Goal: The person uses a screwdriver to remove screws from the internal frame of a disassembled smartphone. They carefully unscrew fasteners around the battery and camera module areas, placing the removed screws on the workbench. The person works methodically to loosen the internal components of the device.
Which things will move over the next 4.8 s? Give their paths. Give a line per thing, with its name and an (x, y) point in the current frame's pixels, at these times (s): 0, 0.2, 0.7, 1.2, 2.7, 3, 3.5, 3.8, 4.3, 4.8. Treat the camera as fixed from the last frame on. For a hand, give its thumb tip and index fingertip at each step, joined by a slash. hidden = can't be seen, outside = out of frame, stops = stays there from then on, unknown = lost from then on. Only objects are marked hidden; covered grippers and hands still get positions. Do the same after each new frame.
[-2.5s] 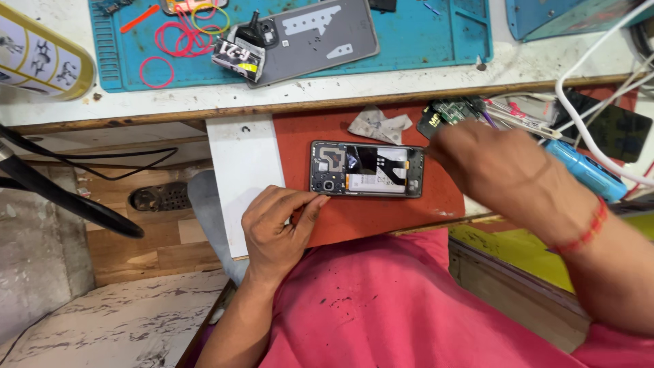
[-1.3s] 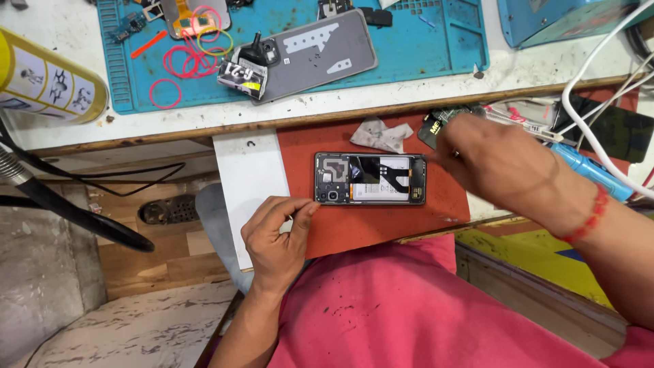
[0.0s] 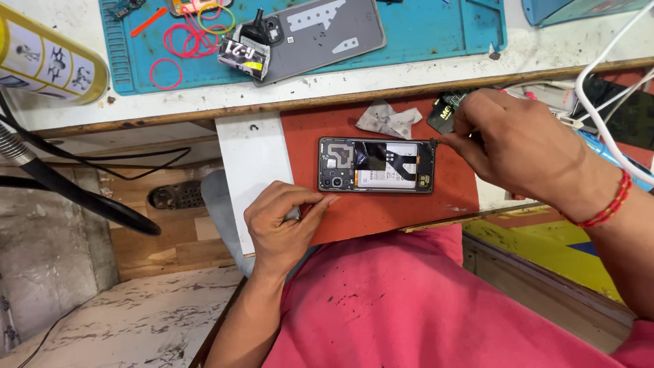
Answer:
black and yellow-green precision screwdriver: (465, 137) (472, 133) (403, 194) (403, 199) (484, 184) (481, 185) (470, 194) (447, 211) (445, 224) (463, 206)
left hand: (330, 197)/(319, 195) (332, 199)/(317, 197) (342, 215)/(328, 212) (352, 225)/(337, 223) (337, 203)/(325, 193) (335, 204)/(323, 194) (354, 216)/(348, 208) (393, 228)/(386, 202) (387, 227)/(389, 218) (392, 226)/(394, 219)
right hand: (452, 144)/(470, 126) (452, 143)/(473, 123) (408, 197)/(423, 182) (404, 202)/(419, 190) (478, 192)/(498, 189) (474, 191)/(493, 187) (468, 201)/(486, 195) (466, 220)/(489, 216) (465, 235)/(491, 226) (455, 210)/(525, 189)

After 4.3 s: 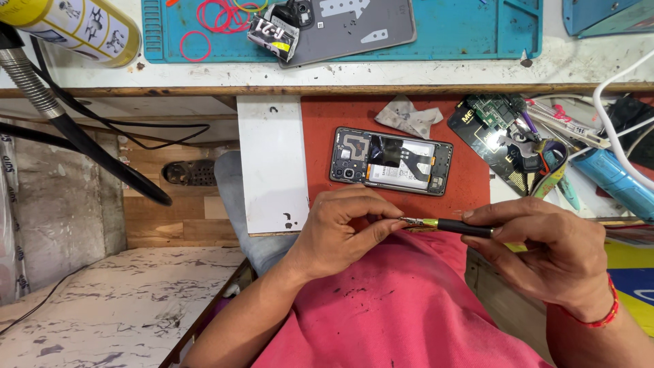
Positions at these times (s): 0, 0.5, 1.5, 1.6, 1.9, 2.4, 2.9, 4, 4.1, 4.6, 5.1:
black and yellow-green precision screwdriver: (456, 227) (477, 209) (503, 179) (501, 180) (494, 181) (489, 181) (486, 174) (482, 167) (480, 173) (470, 166) (370, 200)
left hand: (395, 224)/(399, 215) (401, 223)/(404, 216) (346, 169)/(331, 143) (348, 172)/(333, 147) (350, 175)/(334, 147) (349, 175)/(334, 148) (349, 177)/(333, 151) (320, 161)/(314, 146) (323, 161)/(314, 146) (308, 177)/(303, 164) (290, 171)/(290, 154)
right hand: (476, 240)/(504, 234) (469, 213)/(546, 199) (498, 181)/(562, 189) (495, 183)/(554, 189) (486, 183)/(543, 189) (480, 185)/(535, 191) (463, 173)/(489, 161) (461, 178)/(483, 154) (458, 169)/(483, 152) (461, 173)/(480, 159) (372, 208)/(385, 203)

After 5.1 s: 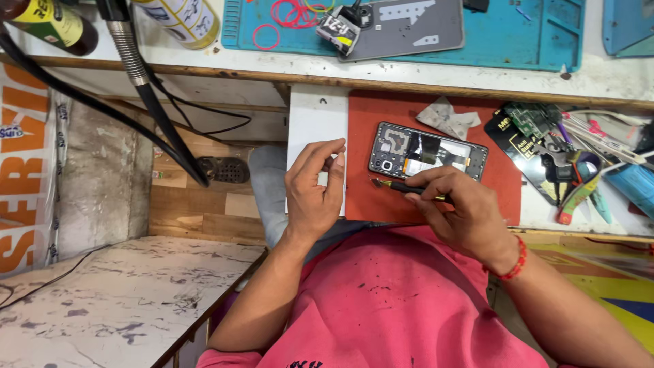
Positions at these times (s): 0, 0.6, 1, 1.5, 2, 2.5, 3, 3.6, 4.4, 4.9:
black and yellow-green precision screwdriver: (413, 190) (416, 189) (429, 184) (430, 185) (428, 188) (430, 188) (535, 207) (531, 210) stops
left hand: (341, 156)/(342, 140) (343, 160)/(344, 145) (371, 181)/(372, 167) (374, 182)/(370, 176) (375, 190)/(376, 184) (376, 189)/(371, 177) (381, 189)/(376, 170) stops
right hand: (413, 199)/(428, 194) (410, 197)/(428, 192) (429, 186)/(451, 179) (431, 188)/(452, 181) (423, 194)/(452, 183) (425, 193)/(452, 180) (526, 207)/(566, 204) (518, 208)/(555, 207) (517, 209)/(555, 208) (515, 212)/(550, 211)

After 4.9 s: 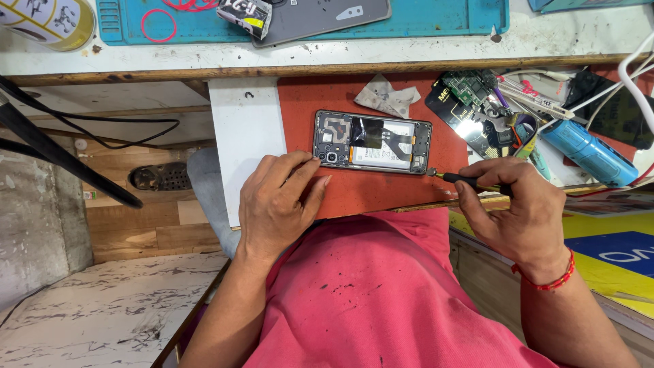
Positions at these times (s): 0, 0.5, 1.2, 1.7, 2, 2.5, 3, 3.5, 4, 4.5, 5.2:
black and yellow-green precision screwdriver: (470, 181) (462, 181) (450, 184) (450, 176) (457, 168) (454, 163) (456, 160) (459, 158) (445, 176) (457, 177) (410, 21)
right hand: (458, 184)/(490, 179) (454, 190)/(468, 183) (437, 186)/(451, 172) (439, 178)/(457, 164) (443, 178)/(461, 169) (440, 171)/(459, 154) (441, 185)/(454, 169) (438, 172)/(461, 157) (443, 182)/(449, 156) (446, 188)/(458, 175) (403, 22)/(423, 15)

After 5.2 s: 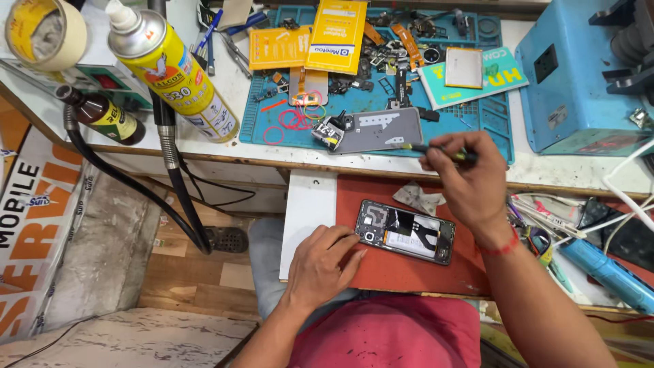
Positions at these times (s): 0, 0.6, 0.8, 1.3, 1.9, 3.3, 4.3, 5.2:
black and yellow-green precision screwdriver: (439, 152) (417, 126) (417, 125) (422, 127) (455, 215) (435, 230) (427, 239) (428, 242)
left hand: (362, 253)/(357, 238) (357, 253)/(352, 240) (358, 252)/(352, 240) (357, 256)/(352, 242) (392, 253)/(388, 226) (383, 256)/(381, 250) (383, 258)/(379, 252) (388, 263)/(384, 258)
right hand: (435, 152)/(449, 150) (414, 126)/(426, 122) (412, 127)/(425, 122) (416, 127)/(429, 121) (455, 217)/(497, 201) (430, 239)/(467, 221) (425, 237)/(464, 221) (425, 244)/(453, 226)

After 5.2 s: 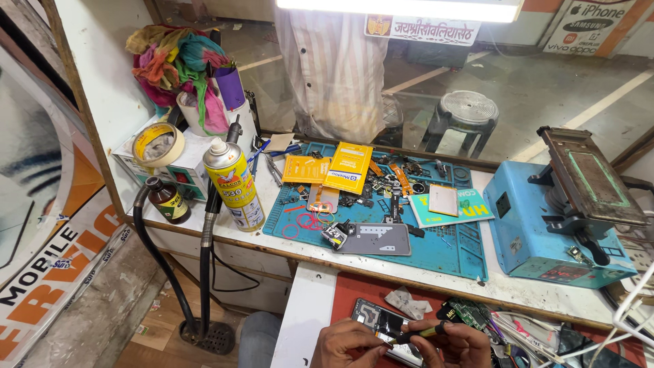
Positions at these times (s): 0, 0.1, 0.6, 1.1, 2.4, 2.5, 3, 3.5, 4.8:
black and yellow-green precision screwdriver: (421, 333) (420, 334) (420, 332) (449, 328) (471, 329) (470, 330) (459, 325) (454, 310) (457, 311)
left hand: (384, 350)/(381, 345) (384, 350)/(380, 346) (384, 349)/(380, 344) (390, 334)/(387, 327) (427, 360)/(431, 345) stops
right hand: (419, 337)/(444, 320) (419, 337)/(444, 321) (417, 337)/(443, 320) (432, 338)/(478, 331) (460, 332)/(495, 333) (459, 332)/(495, 333) (448, 332)/(475, 326) (446, 315)/(476, 305) (449, 323)/(452, 311)

